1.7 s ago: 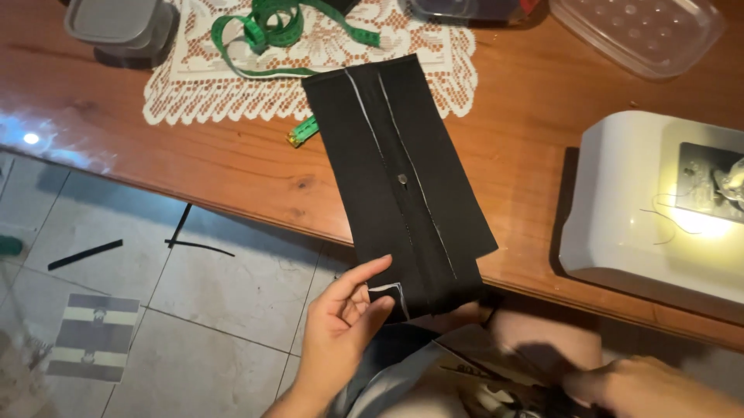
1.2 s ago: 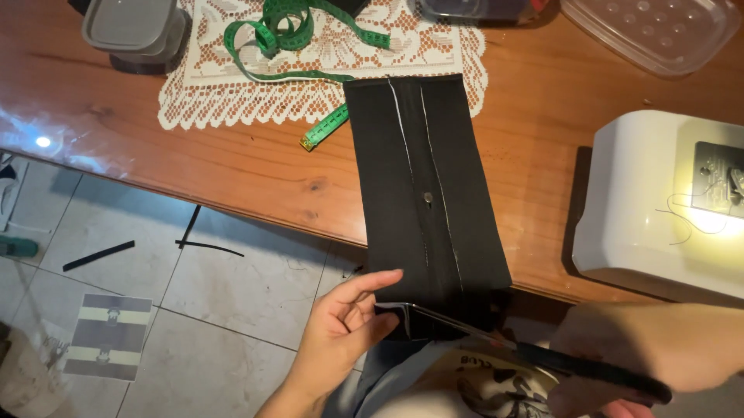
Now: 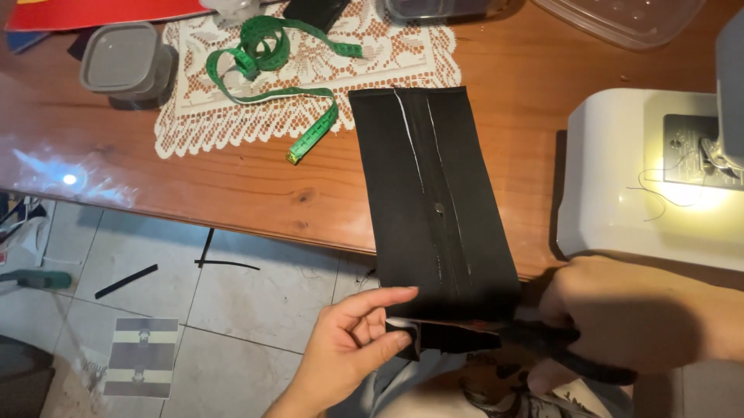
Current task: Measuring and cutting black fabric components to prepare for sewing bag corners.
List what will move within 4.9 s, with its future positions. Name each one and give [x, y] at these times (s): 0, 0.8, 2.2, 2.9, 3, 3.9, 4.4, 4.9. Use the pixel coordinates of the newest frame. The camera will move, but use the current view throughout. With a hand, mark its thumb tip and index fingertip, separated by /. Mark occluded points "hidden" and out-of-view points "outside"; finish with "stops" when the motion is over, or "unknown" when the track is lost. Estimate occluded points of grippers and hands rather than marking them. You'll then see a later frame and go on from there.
black zippered fabric pouch: [434, 215] [448, 218] [459, 221] [457, 218] [457, 218] [402, 153] [399, 152] [402, 145]
scissors with black and orange handles: [494, 329] [485, 334] [478, 328] [472, 327] [471, 326] [496, 251] [439, 268] [379, 256]
small black and white fabric corner cutouts: [402, 334] [417, 346] [428, 345] [430, 343] [429, 342] [388, 283] [302, 297] [324, 296]
left hand: [412, 338]/[417, 296] [424, 348]/[430, 303] [432, 354]/[439, 305] [432, 357]/[440, 301] [431, 357]/[437, 298] [392, 290]/[361, 224] [308, 293]/[309, 276] [261, 242]/[271, 215]
right hand: [536, 397]/[571, 362] [522, 395]/[552, 354] [516, 384]/[562, 341] [512, 383]/[555, 342] [513, 381]/[553, 342] [487, 319]/[536, 326] [449, 291]/[460, 249] [440, 268]/[418, 225]

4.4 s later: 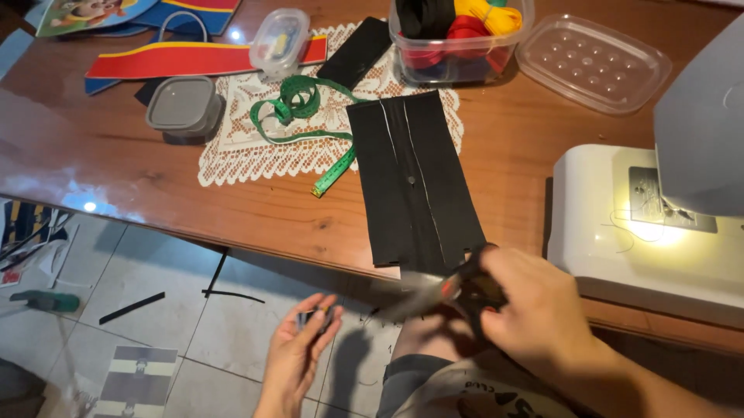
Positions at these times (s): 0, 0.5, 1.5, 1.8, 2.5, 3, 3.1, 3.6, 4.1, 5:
black zippered fabric pouch: [413, 186] [414, 181] [386, 197] [386, 197] [384, 200] [383, 201] [382, 202] [383, 200] [384, 199] [388, 221]
scissors with black and orange handles: [444, 290] [389, 280] [396, 336] [410, 329] [409, 229] [361, 243] [358, 246] [348, 260] [346, 254] [439, 342]
small black and white fabric corner cutouts: [314, 319] [335, 317] [390, 312] [391, 303] [393, 280] [378, 290] [378, 291] [376, 292] [377, 287] [383, 316]
left hand: [320, 315]/[321, 300] [286, 260]/[296, 237] [404, 314]/[386, 255] [411, 331]/[408, 274] [366, 286]/[383, 307] [368, 294]/[383, 311] [376, 294]/[383, 312] [379, 295]/[379, 318] [384, 285]/[403, 303] [388, 318]/[404, 341]
right hand: [453, 312]/[463, 274] [445, 294]/[426, 253] [413, 329]/[426, 304] [420, 339]/[435, 326] [400, 275]/[413, 261] [378, 279]/[392, 274] [381, 279]/[395, 276] [405, 268]/[397, 262] [392, 265]/[395, 264] [441, 390]/[451, 379]

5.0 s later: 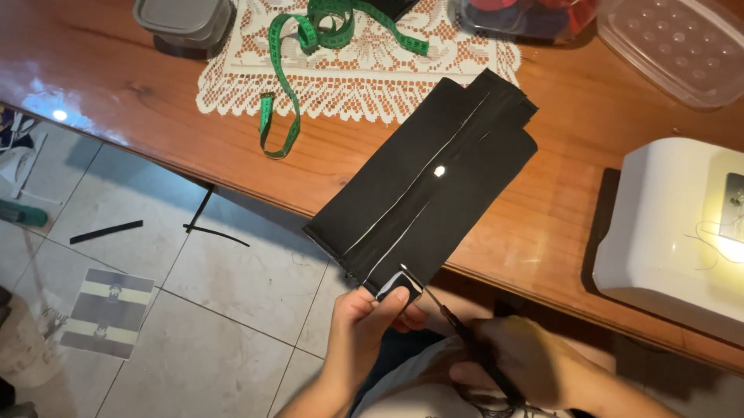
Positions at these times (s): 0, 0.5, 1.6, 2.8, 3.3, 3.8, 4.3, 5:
black zippered fabric pouch: [423, 186] [422, 190] [416, 196] [413, 217] [412, 209] [417, 209] [424, 206] [423, 203]
scissors with black and orange handles: [453, 322] [440, 318] [425, 312] [441, 297] [412, 283] [401, 315] [408, 317] [464, 336]
small black and white fabric corner cutouts: [400, 288] [393, 293] [390, 301] [336, 297] [346, 299] [368, 310] [374, 308] [359, 296]
left hand: [406, 292]/[419, 318] [401, 294]/[412, 317] [399, 305]/[406, 330] [343, 301]/[333, 325] [352, 302]/[349, 319] [377, 311]/[381, 335] [385, 310]/[386, 339] [367, 299]/[361, 321]
right hand: [452, 372]/[460, 361] [443, 368]/[459, 362] [422, 360]/[465, 360] [474, 342]/[522, 337] [431, 326]/[488, 317] [408, 363]/[394, 348] [400, 365]/[395, 356] [512, 379]/[522, 363]

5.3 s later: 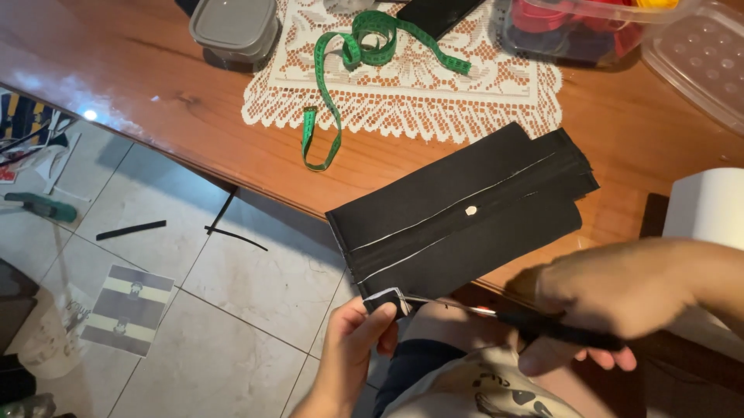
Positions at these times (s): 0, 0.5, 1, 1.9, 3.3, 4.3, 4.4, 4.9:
black zippered fabric pouch: [458, 216] [441, 211] [434, 203] [453, 209] [463, 217] [490, 183] [497, 169] [500, 175]
scissors with black and orange handles: [491, 313] [451, 280] [446, 271] [463, 276] [453, 289] [443, 247] [439, 193] [478, 224]
small black and white fabric corner cutouts: [385, 302] [392, 310] [378, 293] [399, 310] [421, 316] [441, 281] [454, 273] [377, 293]
left hand: [392, 306]/[386, 334] [400, 314]/[413, 319] [382, 300]/[330, 257] [412, 314]/[405, 271] [428, 330]/[417, 268] [449, 292]/[420, 228] [458, 286]/[428, 222] [382, 304]/[369, 300]
right hand: [527, 371]/[581, 372] [492, 315]/[529, 287] [486, 313]/[525, 289] [517, 325]/[541, 275] [506, 330]/[532, 282] [487, 303]/[527, 260] [475, 260]/[526, 235] [541, 260]/[529, 222]

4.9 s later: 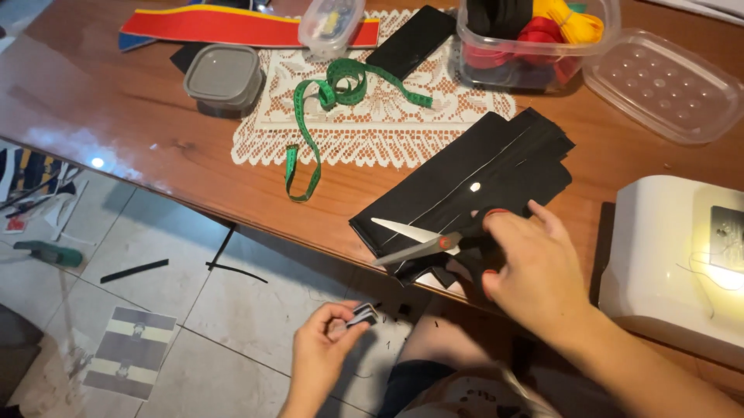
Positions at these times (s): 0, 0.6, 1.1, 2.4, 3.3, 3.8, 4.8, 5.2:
black zippered fabric pouch: [463, 195] [475, 196] [475, 212] [488, 220] [484, 222] [490, 230] [491, 238] [493, 240]
scissors with black and orange handles: [448, 242] [423, 221] [491, 219] [413, 298] [423, 297] [566, 372] [545, 398] [544, 394]
small black and white fabric corner cutouts: [362, 315] hidden hidden hidden hidden [479, 332] [504, 342] [508, 349]
left hand: [367, 325]/[354, 323] [394, 289]/[402, 295] [424, 271]/[408, 230] [444, 326]/[448, 304] [456, 322]/[466, 300] [474, 326]/[453, 335] [502, 337]/[502, 346] [503, 345]/[491, 360]
right hand: [509, 271]/[492, 237] [408, 293]/[434, 279] [477, 267]/[489, 262] [477, 308]/[476, 305] [494, 306]/[478, 296] outside/[557, 405] outside/[516, 397] outside/[514, 397]

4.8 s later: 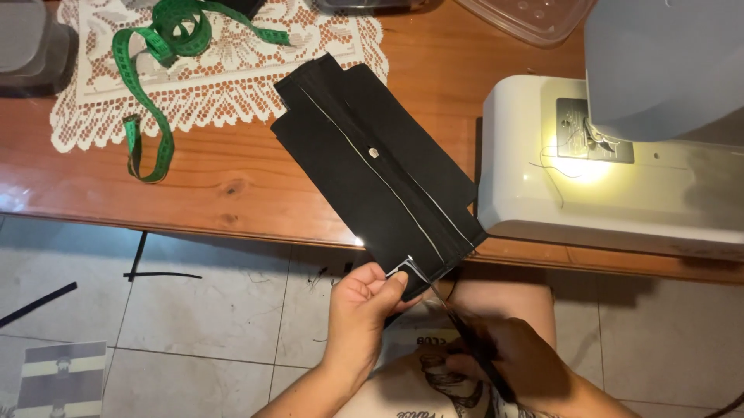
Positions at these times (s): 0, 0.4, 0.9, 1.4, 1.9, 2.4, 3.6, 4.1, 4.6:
black zippered fabric pouch: [378, 176] [382, 179] [381, 187] [377, 189] [368, 182] [351, 181] [347, 190] [341, 187] [325, 187]
scissors with black and orange handles: [456, 319] [454, 316] [445, 314] [438, 308] [437, 306] [467, 300] [398, 290] [379, 285] [377, 280]
small black and white fabric corner cutouts: [407, 279] [413, 284] [411, 294] [408, 295] [395, 291] [345, 294] [335, 303] [329, 305] [322, 304]
left hand: [404, 274]/[406, 283] [408, 281]/[397, 299] [410, 289]/[392, 313] [405, 292]/[393, 314] [391, 286]/[375, 307] [343, 288]/[350, 289] [339, 299]/[348, 298] [334, 299]/[336, 302] [325, 301]/[317, 308]
right hand: [445, 363]/[432, 325] [440, 367]/[430, 326] [437, 362]/[431, 329] [429, 362]/[433, 345] [431, 360]/[449, 349] [513, 362]/[530, 356] [420, 340]/[477, 334] [405, 333]/[458, 310] [404, 323]/[458, 281]

